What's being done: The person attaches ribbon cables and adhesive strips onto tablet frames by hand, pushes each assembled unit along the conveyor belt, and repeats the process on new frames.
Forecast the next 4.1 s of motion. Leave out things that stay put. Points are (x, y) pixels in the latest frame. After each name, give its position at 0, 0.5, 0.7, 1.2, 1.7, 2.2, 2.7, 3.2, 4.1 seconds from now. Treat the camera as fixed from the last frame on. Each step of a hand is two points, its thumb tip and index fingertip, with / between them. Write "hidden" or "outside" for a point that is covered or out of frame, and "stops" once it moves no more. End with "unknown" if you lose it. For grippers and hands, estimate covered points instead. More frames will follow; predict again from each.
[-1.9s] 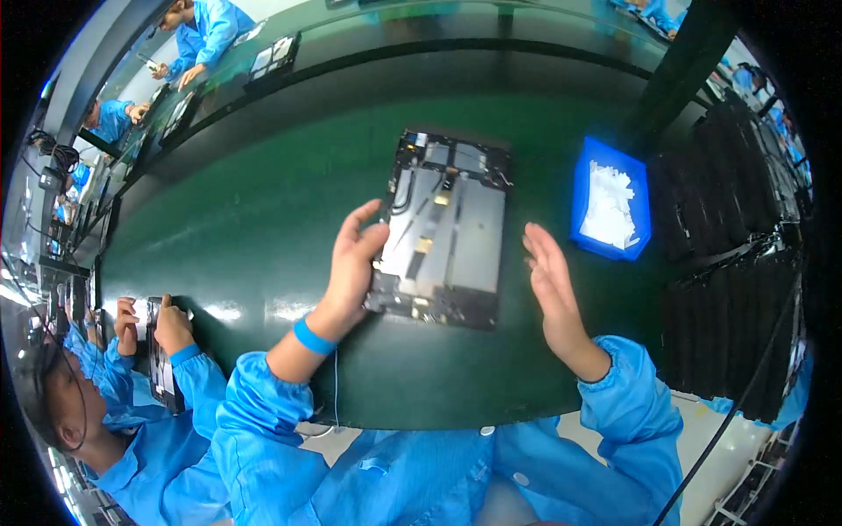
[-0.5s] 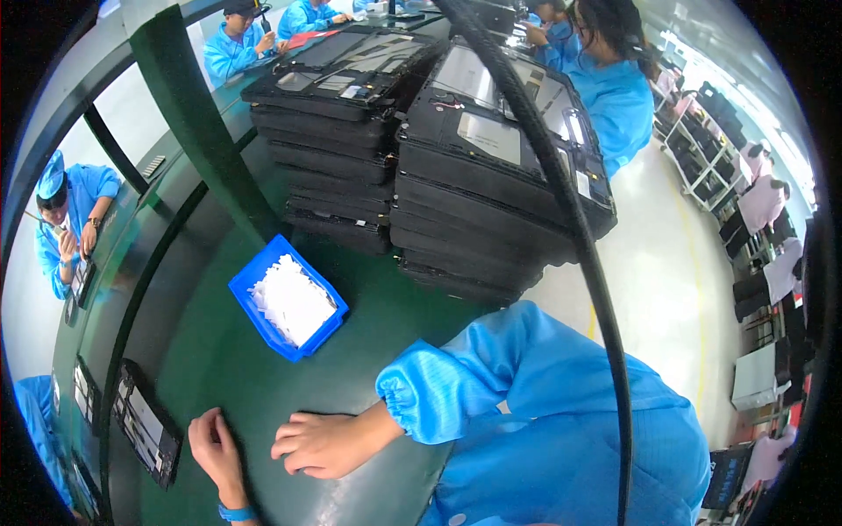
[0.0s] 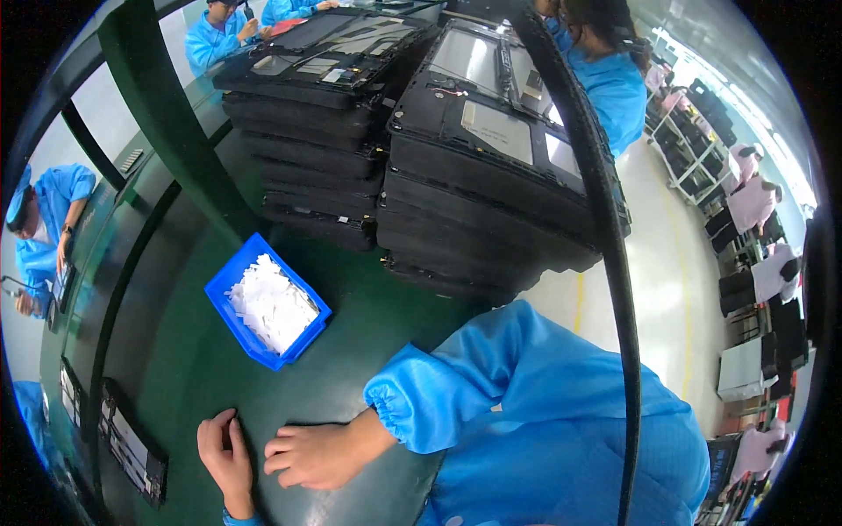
left hand: (232, 423)/(231, 417) (233, 425)/(233, 417) (233, 425)/(233, 416) (236, 424)/(235, 415) (236, 422)/(236, 415) (237, 421)/(235, 414) (251, 408)/(249, 402) (255, 402)/(253, 394) (253, 396)/(253, 390)
right hand: (312, 485)/(297, 483) (317, 486)/(298, 485) (317, 485)/(299, 484) (318, 482)/(300, 483) (319, 481)/(300, 483) (319, 480)/(301, 482) (332, 460)/(308, 463) (333, 453)/(308, 457) (332, 449)/(306, 453)

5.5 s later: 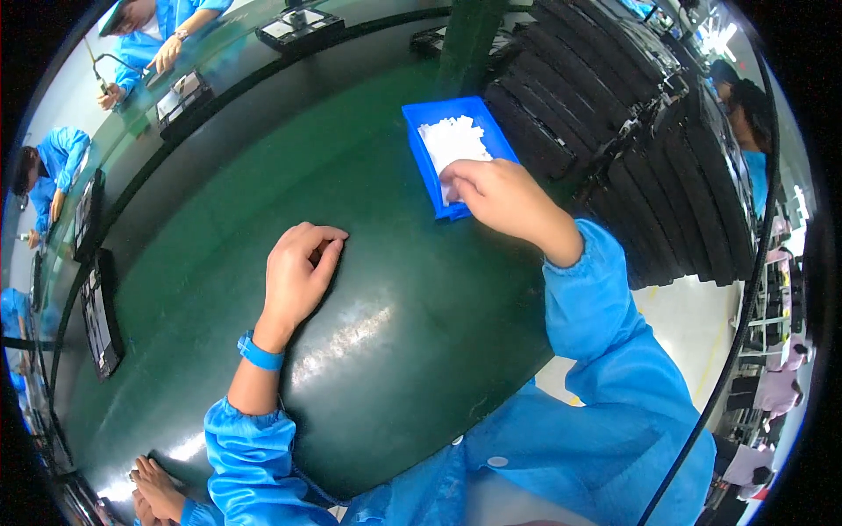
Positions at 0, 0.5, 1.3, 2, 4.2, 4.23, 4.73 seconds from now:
black tablet frame with silver panel: (447, 42) (447, 42) (447, 42) (447, 42) (261, 352) (264, 356) (284, 348)
left hand: (337, 244)/(339, 239) (331, 253)/(334, 247) (325, 257)/(328, 251) (331, 140)/(347, 139) (167, 327)/(163, 289) (174, 337)/(174, 292) (148, 273)/(135, 252)
right hand: (459, 184)/(452, 185) (455, 225)/(457, 221) (377, 384)/(383, 375) (357, 404)/(360, 392) (378, 374)/(376, 373) (380, 373)/(379, 375) (370, 292)/(352, 284)

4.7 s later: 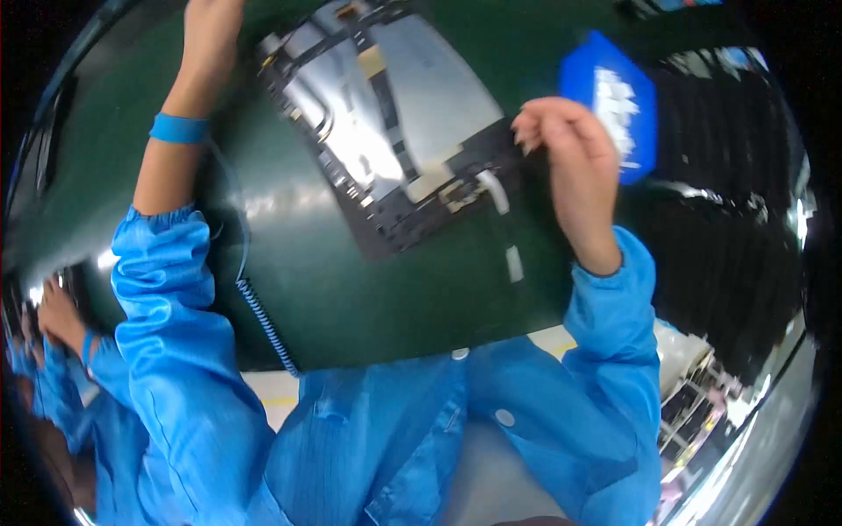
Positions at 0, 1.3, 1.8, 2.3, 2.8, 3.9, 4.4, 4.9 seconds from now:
wide black ribbon cable with gold bands: (384, 103) (437, 240) (426, 146) (417, 152) (411, 152) (392, 154) stops
narrow black ribbon cable: (504, 217) (504, 217) (504, 217) hidden hidden (472, 291) (473, 277) (443, 144)
left hand: outside (411, 239)/(428, 241) (410, 146)/(400, 117) (429, 150)/(424, 125) (391, 135)/(402, 103) (460, 277)/(486, 279) (443, 248)/(468, 250) (436, 147)/(423, 140)
right hand: (542, 126)/(523, 108) (454, 191)/(447, 174) (654, 102)/(662, 93) (472, 292)/(445, 235) (459, 252)/(427, 185) (489, 247)/(450, 225) (488, 211)/(473, 204) (634, 122)/(634, 112)

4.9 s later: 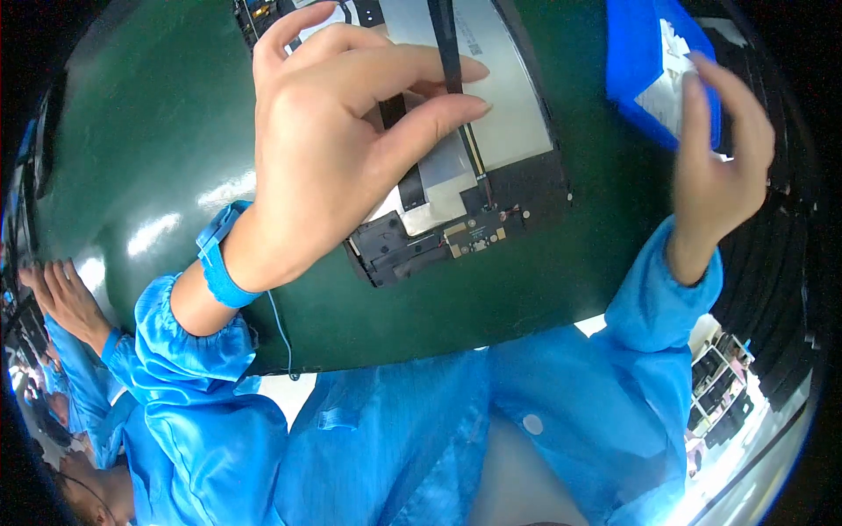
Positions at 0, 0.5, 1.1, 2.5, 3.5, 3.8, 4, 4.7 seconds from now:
black tablet frame with silver panel: (421, 125) (421, 125) (421, 125) (421, 125) (410, 91) (430, 73) (382, 49) outside
left hand: (444, 101)/(426, 93) (451, 103)/(432, 97) (458, 102)/(414, 104) (452, 106)/(401, 114) (344, 88)/(241, 22) (409, 177)/(336, 92) (359, 153)/(309, 41) unknown
right hand: (695, 81)/(697, 70) (508, 201)/(492, 181) (516, 203)/(505, 185) (505, 207)/(499, 186) (559, 108)/(565, 33) (544, 99)/(555, 29) (535, 98)/(544, 25) (480, 162)/(459, 87)

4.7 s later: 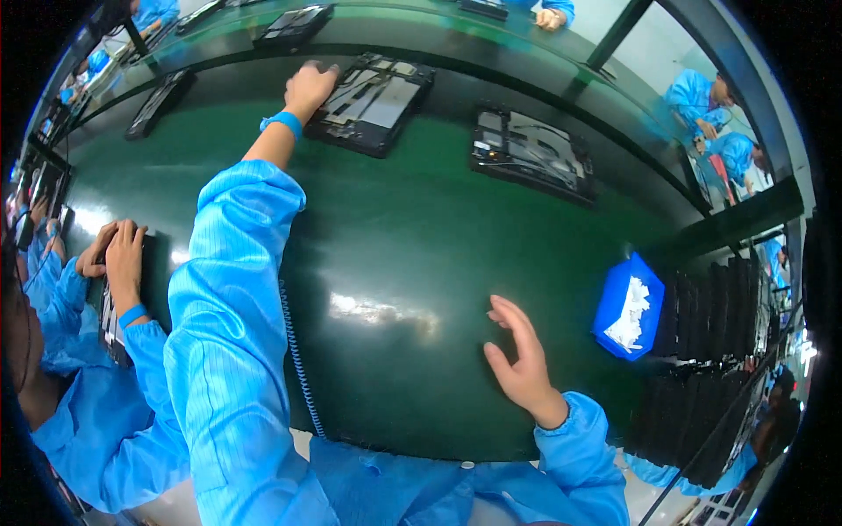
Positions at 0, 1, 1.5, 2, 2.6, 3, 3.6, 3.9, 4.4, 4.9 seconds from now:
black tablet frame with silver panel: (371, 103) (367, 163) stops
black tablet frame with silver panel: (533, 153) (542, 150) (490, 342) stops
wide black ribbon cable with gold bands: hidden hidden (508, 354) (507, 349) (489, 395) (486, 424) (514, 356) (516, 360) (488, 350) (479, 350)
narrow black ribbon cable: hidden hidden (523, 351) (523, 351) (523, 351) (523, 351) (523, 351) (523, 351) (524, 360) (525, 370)
left hand: (337, 66)/(325, 67) (505, 107)/(502, 109) (502, 261)/(504, 260) (492, 357)/(489, 335) (469, 391)/(480, 402) (475, 413)/(476, 429) (501, 352)/(500, 342) (502, 355)/(502, 345) (471, 342)/(483, 314) (481, 368)/(488, 354)
right hand: (488, 349)/(494, 304) (516, 354)/(514, 332) (598, 354)/(590, 342) (540, 376)/(528, 366) (504, 389)/(505, 376) (512, 367)/(516, 362) (607, 352)/(611, 338) (510, 430)/(505, 427) (504, 382)/(495, 362) (498, 401)/(511, 398)

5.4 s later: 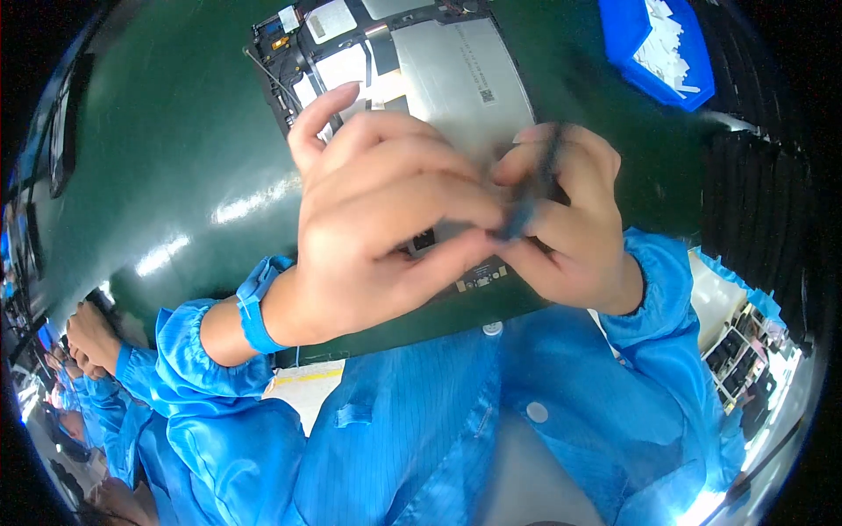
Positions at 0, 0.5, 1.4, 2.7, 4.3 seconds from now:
narrow black ribbon cable: (533, 191) (477, 283) (447, 136) (449, 141) (452, 131)
left hand: (477, 233)/(469, 213) (465, 293)/(444, 290) (444, 161)/(406, 156) (445, 164)/(400, 157) (449, 144)/(422, 71)
right hand: (499, 232)/(503, 218) (505, 234)/(492, 229) (534, 215)/(526, 197) (499, 248)/(484, 234) (479, 282)/(483, 225)

